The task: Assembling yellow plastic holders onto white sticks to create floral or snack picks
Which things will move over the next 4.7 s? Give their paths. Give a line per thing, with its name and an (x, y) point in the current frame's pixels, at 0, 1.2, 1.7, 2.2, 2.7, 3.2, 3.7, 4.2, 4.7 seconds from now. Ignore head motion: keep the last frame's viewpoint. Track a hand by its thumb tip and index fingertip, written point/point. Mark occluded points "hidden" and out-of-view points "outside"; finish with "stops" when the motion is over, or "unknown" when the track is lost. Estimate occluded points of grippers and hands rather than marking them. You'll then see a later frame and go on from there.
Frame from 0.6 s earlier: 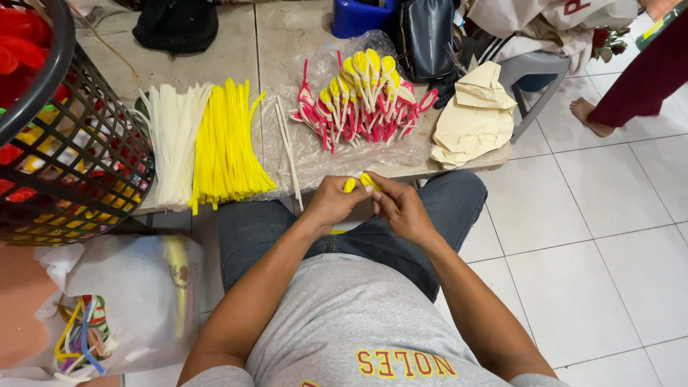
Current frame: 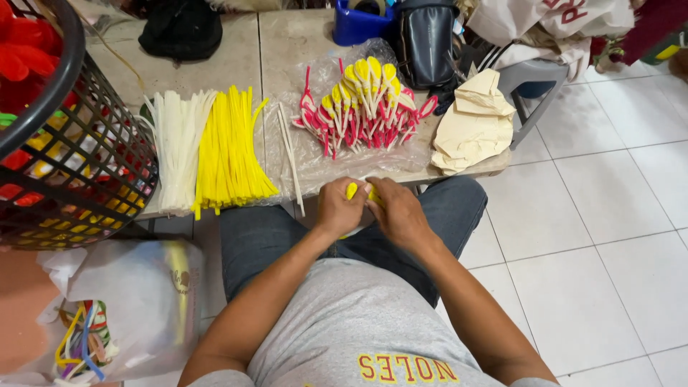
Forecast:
folded yellow pipe cleaner: (362, 191) (348, 192) (290, 181) (270, 167) (353, 224) (366, 186) (367, 188) stops
white pipe cleaner stick: (287, 153) (287, 153) (287, 153) (270, 131) (410, 199) (409, 187) (403, 184) stops
left hand: (366, 188)/(366, 190) (352, 175)/(356, 174) (293, 181)/(287, 180) (273, 148)/(275, 152) (371, 215)/(376, 211) (372, 187)/(368, 176) (367, 187)/(370, 185) (374, 198)/(376, 185) (370, 193)/(366, 186)
right hand: (366, 203)/(365, 180) (354, 212)/(351, 210) (365, 225)/(363, 222) (364, 228)/(362, 225) (408, 162)/(396, 155) (372, 202)/(374, 196) (370, 203)/(377, 194) (370, 205)/(373, 200) (372, 207)/(375, 200)

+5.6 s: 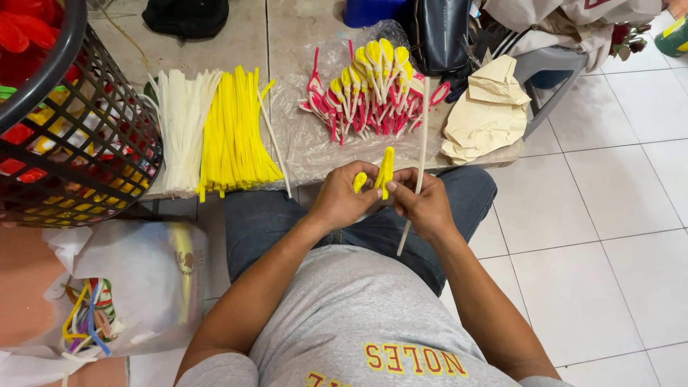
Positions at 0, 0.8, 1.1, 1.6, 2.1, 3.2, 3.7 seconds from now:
folded yellow pipe cleaner: (382, 175) (382, 176) (377, 178) (384, 186) (385, 194) (373, 193) (369, 192)
white pipe cleaner stick: (420, 169) (410, 170) (411, 170) (410, 178) (413, 172) (403, 180) (404, 181)
left hand: (381, 191)/(379, 173) (386, 193)/(381, 182) (375, 189)/(372, 185) (370, 199)/(381, 187) (379, 192)/(383, 199) (375, 183)/(374, 182) (374, 183)/(374, 186)

